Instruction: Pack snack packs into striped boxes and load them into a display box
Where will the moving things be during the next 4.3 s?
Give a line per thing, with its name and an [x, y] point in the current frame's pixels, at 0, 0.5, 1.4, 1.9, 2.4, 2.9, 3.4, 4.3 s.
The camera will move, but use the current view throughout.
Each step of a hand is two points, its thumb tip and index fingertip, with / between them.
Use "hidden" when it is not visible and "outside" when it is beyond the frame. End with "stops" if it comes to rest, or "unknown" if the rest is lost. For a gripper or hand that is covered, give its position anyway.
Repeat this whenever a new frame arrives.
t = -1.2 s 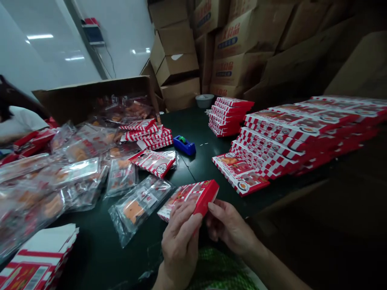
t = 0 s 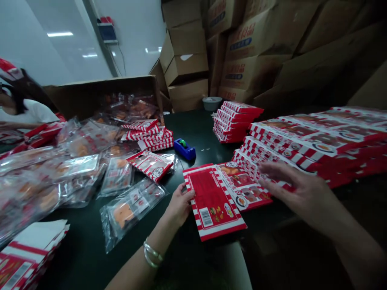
red-and-white striped snack box: [213, 200] [235, 187] [242, 180] stops
red-and-white striped snack box: [149, 165] [149, 165] [149, 165] [149, 165] [149, 165] [166, 158] [188, 215] hidden
clear plastic snack pack: [132, 210] [132, 210] [132, 210] [140, 220] [153, 197] [135, 215] [127, 221] [93, 245]
left hand: [198, 188]/[192, 182] [233, 195]/[241, 194] [169, 185]/[171, 177] [122, 216]/[122, 200] [123, 207]/[132, 205] [101, 217]/[107, 216] [124, 203]/[119, 195] [100, 216]/[112, 197]
right hand: [259, 177]/[258, 165] [267, 213]/[261, 198] [182, 197]/[180, 189] [160, 214]/[164, 193] [162, 167]/[166, 156] [182, 174]/[176, 164] [195, 197]/[192, 195] unknown

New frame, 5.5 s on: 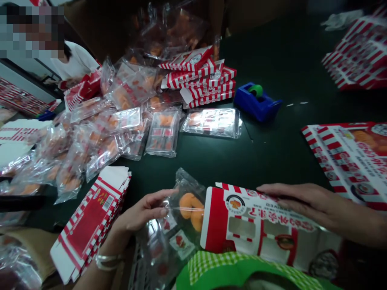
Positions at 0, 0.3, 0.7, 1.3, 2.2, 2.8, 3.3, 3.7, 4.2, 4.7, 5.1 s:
red-and-white striped snack box: [269, 234] [262, 236] [249, 225] [261, 218] [224, 206] [216, 200] [239, 242] [239, 252] [248, 273] [251, 269] [256, 275]
clear plastic snack pack: [177, 230] [177, 237] [166, 240] [185, 204] [215, 207] hidden hidden hidden hidden hidden hidden
left hand: [166, 212]/[176, 193] [161, 222]/[174, 203] [185, 215]/[200, 192] [179, 182]/[183, 170] [174, 191]/[166, 188] [200, 190]/[194, 174] [208, 202]/[198, 176] [208, 201]/[204, 202] [221, 207]/[215, 209] [224, 202]/[230, 208] [225, 207]/[229, 208]
right hand: [275, 202]/[253, 194] [270, 209]/[249, 199] [254, 195]/[235, 191] [250, 198]/[237, 190] [261, 172]/[251, 168] [221, 215]/[214, 176] [251, 197]/[251, 166] [255, 207]/[247, 203] [260, 213]/[269, 221] [275, 212]/[260, 207] [278, 220]/[271, 222]

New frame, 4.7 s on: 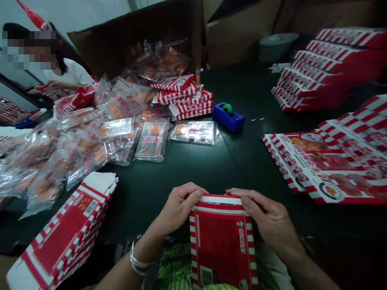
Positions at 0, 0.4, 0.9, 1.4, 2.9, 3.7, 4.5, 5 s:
red-and-white striped snack box: [223, 242] [226, 247] [234, 241] [223, 229] [217, 218] [227, 233] [217, 210] [216, 207]
left hand: [203, 191]/[208, 197] [204, 196]/[208, 198] [199, 202]/[204, 202] [201, 194]/[204, 198] [215, 188]/[223, 196] [198, 199]/[206, 194] [197, 189]/[195, 197] unknown
right hand: [240, 194]/[232, 194] [242, 200]/[238, 203] [253, 206]/[240, 193] [244, 196]/[234, 193] [232, 187]/[230, 190] [241, 199]/[234, 196] [238, 117]/[238, 117] [237, 105]/[238, 108]

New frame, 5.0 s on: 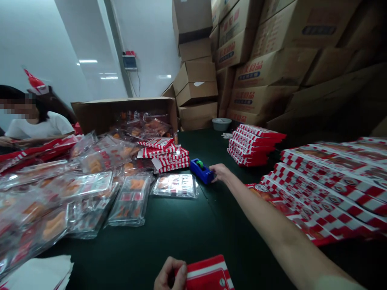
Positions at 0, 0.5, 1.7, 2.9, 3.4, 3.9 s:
red-and-white striped snack box: [207, 284] [205, 280] [203, 255] [277, 217] [270, 203] [263, 195]
right hand: [208, 163]/[208, 165] [207, 172]/[206, 173] [211, 253]/[218, 254] unknown

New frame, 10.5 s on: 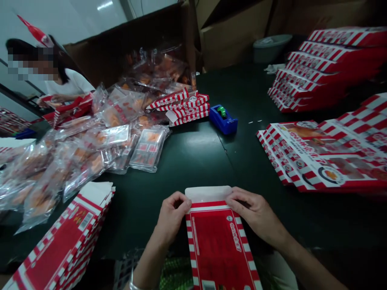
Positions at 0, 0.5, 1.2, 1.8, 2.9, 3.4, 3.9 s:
red-and-white striped snack box: [219, 242] [224, 251] [219, 244] [220, 242] hidden hidden [212, 207]
left hand: [192, 199]/[186, 204] [199, 204]/[201, 209] [198, 197]/[204, 203] [191, 195]/[197, 195] unknown
right hand: [226, 197]/[231, 208] [226, 202]/[236, 213] [226, 194]/[223, 200] [236, 207]/[226, 200] [225, 119]/[231, 113] [229, 112]/[230, 113] [225, 121]/[226, 122]

